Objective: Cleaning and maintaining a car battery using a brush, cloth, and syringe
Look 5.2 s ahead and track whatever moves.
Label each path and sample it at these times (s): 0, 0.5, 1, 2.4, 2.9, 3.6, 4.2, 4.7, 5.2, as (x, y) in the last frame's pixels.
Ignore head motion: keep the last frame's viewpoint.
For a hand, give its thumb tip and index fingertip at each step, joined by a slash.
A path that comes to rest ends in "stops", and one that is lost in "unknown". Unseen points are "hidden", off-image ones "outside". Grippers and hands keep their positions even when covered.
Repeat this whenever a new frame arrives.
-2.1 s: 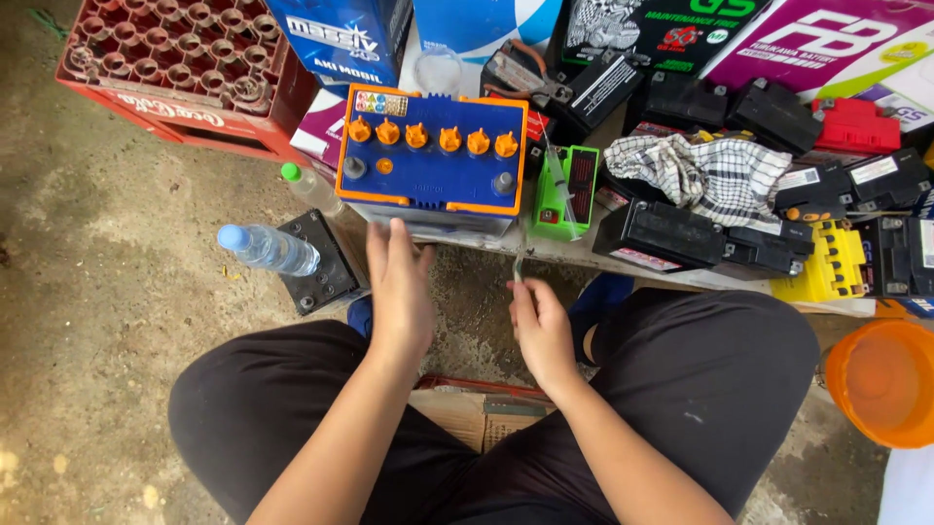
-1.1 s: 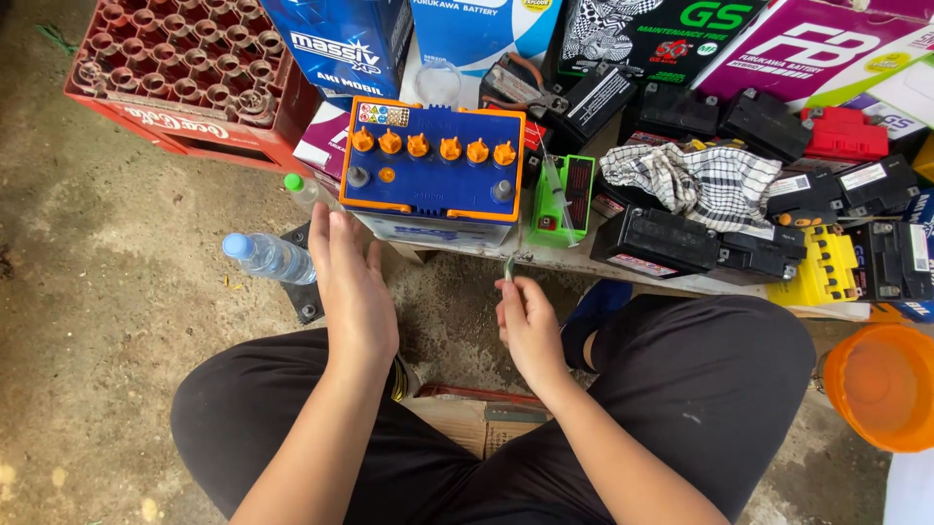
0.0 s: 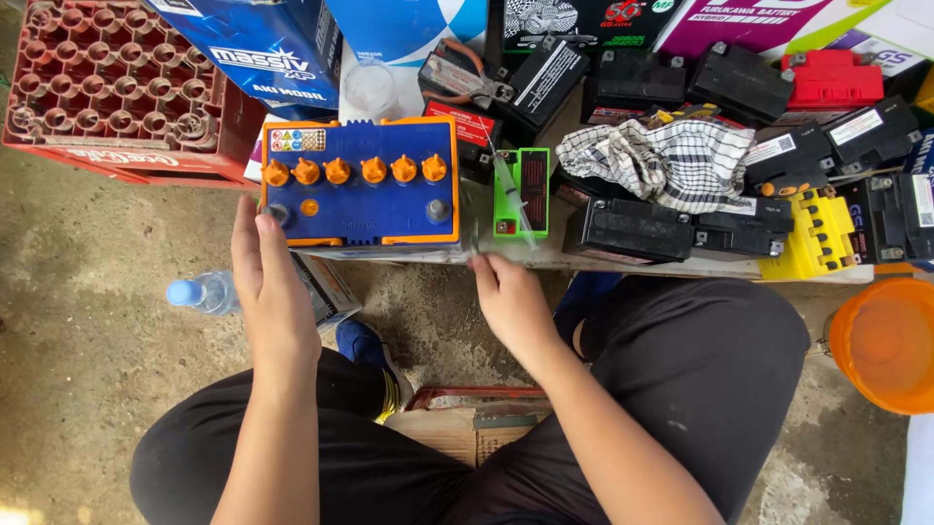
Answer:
green and white toothbrush: (476, 251) (474, 253) (470, 254) (428, 331) (291, 275) (326, 248) (368, 267) (374, 263) (371, 261)
left hand: (266, 219)/(244, 198) (269, 215)/(245, 196) (264, 218)/(240, 198) (394, 336)/(408, 311) (295, 278)/(317, 259) (343, 272)/(319, 233) (372, 294)/(357, 259) (378, 284)/(368, 250) (385, 292)/(365, 261)
right hand: (475, 261)/(466, 267) (473, 269)/(464, 277) (473, 272)/(462, 272) (447, 345)/(419, 358) (369, 312)/(354, 295) (321, 246)/(301, 228) (474, 340)/(459, 322) (460, 348)/(447, 328) (460, 350)/(443, 328)

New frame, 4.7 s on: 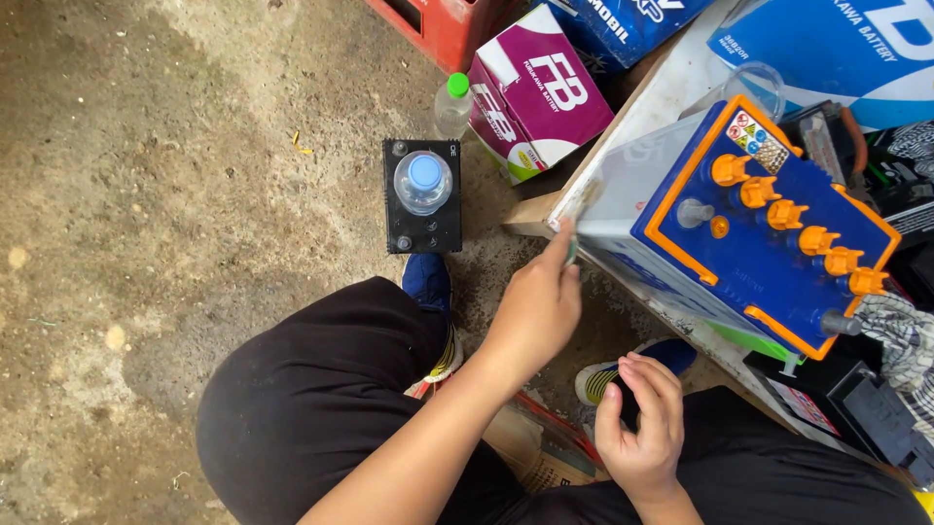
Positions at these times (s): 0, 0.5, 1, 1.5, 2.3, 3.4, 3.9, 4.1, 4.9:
green and white toothbrush: (572, 245) (566, 238) (565, 281) (564, 285) (584, 289) (583, 205) (576, 192) (588, 188) (565, 189)
left hand: (569, 272)/(566, 223) (565, 282)/(553, 231) (571, 321)/(552, 263) (571, 314)/(545, 251) (595, 327)/(569, 256) (570, 238)/(585, 171) (558, 230)/(573, 166) (565, 233)/(582, 176) (550, 227)/(567, 167)
right hand: (610, 386)/(623, 367) (603, 385)/(612, 361) (601, 384)/(612, 358) (599, 384)/(612, 358) (598, 377)/(626, 350) (622, 372)/(650, 345) (910, 390)/outside outside (862, 288)/(911, 245)

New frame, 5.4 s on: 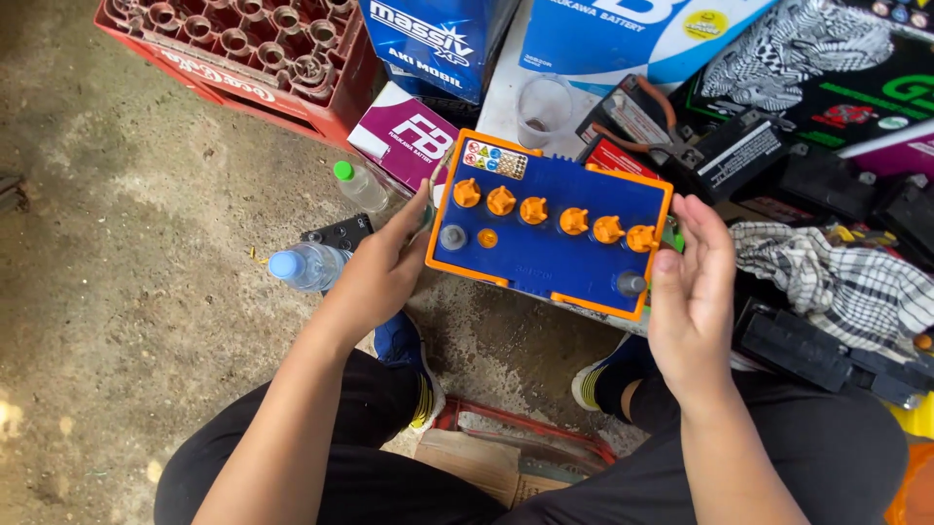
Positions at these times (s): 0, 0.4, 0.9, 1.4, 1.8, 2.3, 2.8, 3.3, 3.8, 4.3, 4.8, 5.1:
green and white toothbrush: (429, 207) (423, 203) (425, 239) (373, 228) (507, 316) (522, 273) (529, 259) (516, 252) (523, 262) (538, 269) (545, 273) (537, 271)
left hand: (428, 245)/(428, 181) (419, 242)/(419, 177) (423, 276)/(424, 216) (376, 278)/(369, 212) (516, 349)/(507, 307) (369, 249)/(364, 207) (376, 233)/(376, 196) (389, 232)/(390, 200) (401, 225)/(402, 194) (418, 227)/(425, 199) (425, 231)/(431, 210) (428, 235)/(433, 213)
right hand: (660, 252)/(689, 199) (651, 261)/(680, 206) (678, 259)/(694, 206) (670, 305)/(727, 272) (512, 380)/(539, 314) (584, 342)/(546, 286) (597, 343)/(549, 272) (577, 330)/(531, 266) (578, 350)/(544, 276) (589, 353)/(560, 283) (596, 351)/(567, 283) (587, 346)/(561, 283)

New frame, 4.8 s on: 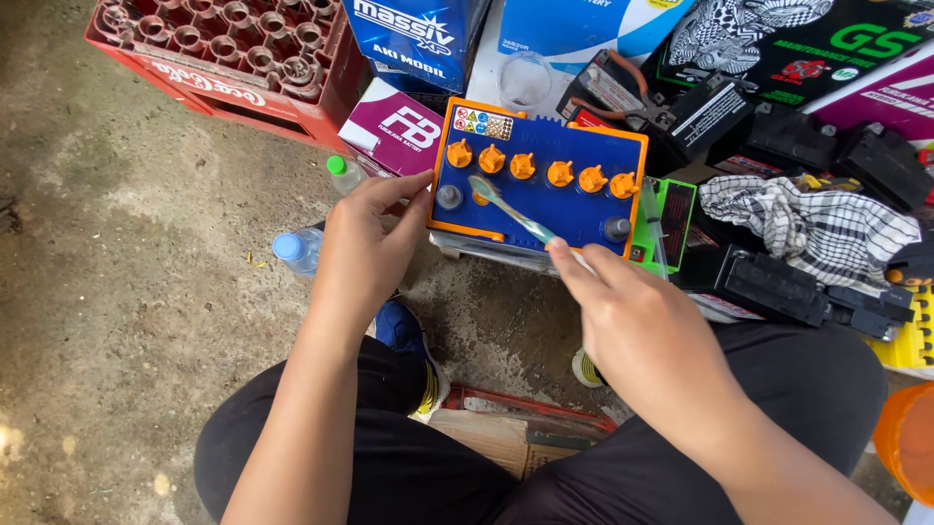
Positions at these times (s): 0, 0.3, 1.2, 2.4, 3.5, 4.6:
green and white toothbrush: (540, 232) (533, 230) (614, 262) (553, 274) (546, 278) (570, 282)
right hand: (593, 301)/(561, 238) (584, 296)/(555, 239) (637, 342)/(631, 277) (571, 350)/(566, 293) (564, 343)/(559, 293) (595, 343)/(574, 291)

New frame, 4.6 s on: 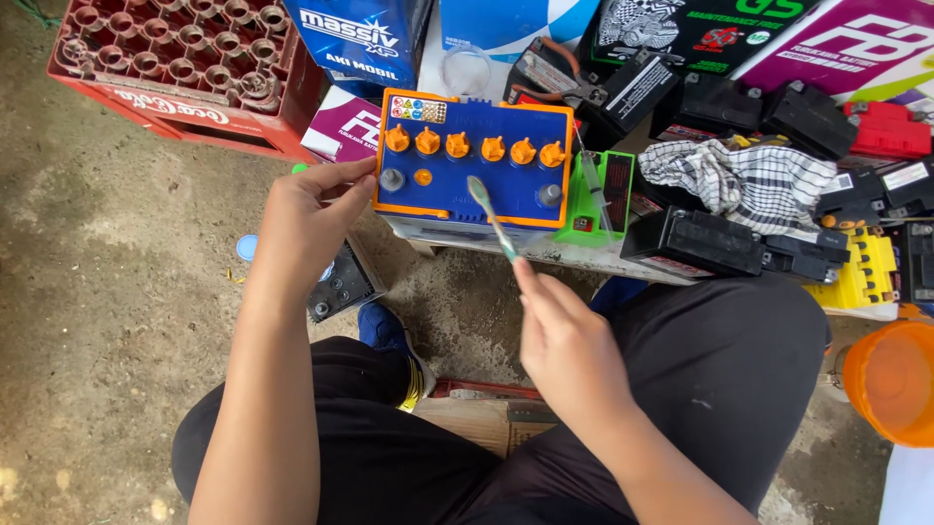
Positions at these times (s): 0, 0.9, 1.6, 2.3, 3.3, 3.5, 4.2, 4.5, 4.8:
green and white toothbrush: (508, 248) (554, 242) (516, 203) (514, 198) (504, 251) (483, 243) (477, 208) (479, 235) (486, 234)
right hand: (537, 303)/(512, 256) (563, 311)/(562, 257) (522, 264)/(524, 214) (521, 260)/(519, 212) (507, 315)/(502, 268) (491, 304)/(485, 257) (482, 266)/(480, 224) (486, 307)/(486, 251) (491, 303)/(493, 252)

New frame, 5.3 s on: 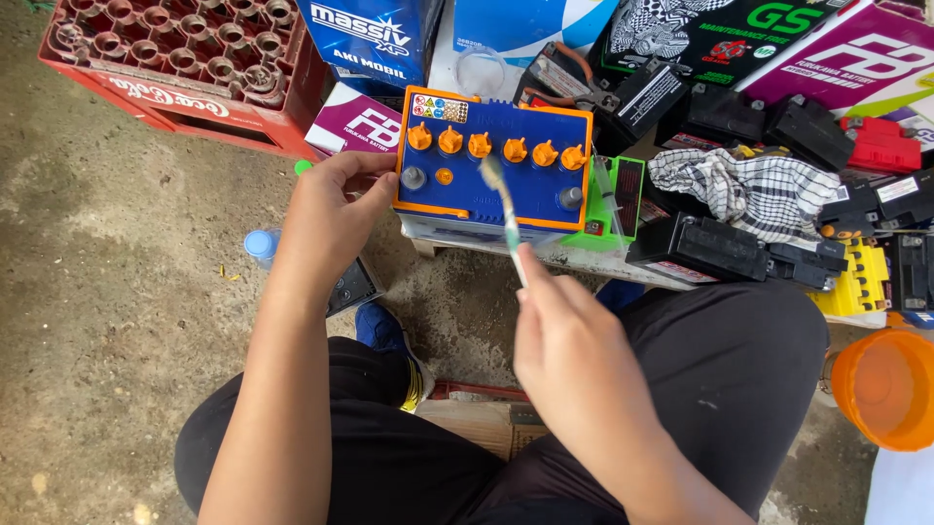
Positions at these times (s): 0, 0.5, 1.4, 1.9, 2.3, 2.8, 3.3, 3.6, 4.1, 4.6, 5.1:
green and white toothbrush: (512, 235) (501, 182) (503, 193) (501, 194) (503, 235) (492, 241) (518, 238) (570, 274) (582, 274) (715, 184) (652, 12)
left hand: (391, 184)/(397, 167) (391, 183)/(396, 167) (393, 185)/(398, 167) (392, 185)/(399, 145) (393, 185)/(398, 145) (393, 187)/(399, 144) (394, 186)/(396, 144) (391, 186)/(395, 143) (384, 184)/(388, 141) (357, 155)/(369, 103) (368, 91)/(380, 38)
right hand: (523, 309)/(518, 244) (504, 256)/(509, 199) (504, 264)/(510, 209) (503, 268)/(507, 209) (515, 320)/(514, 248) (506, 319)/(502, 257) (530, 306)/(526, 248) (582, 349)/(581, 291) (603, 344)/(594, 292) (713, 241)/(729, 194) (666, 52)/(662, 10)

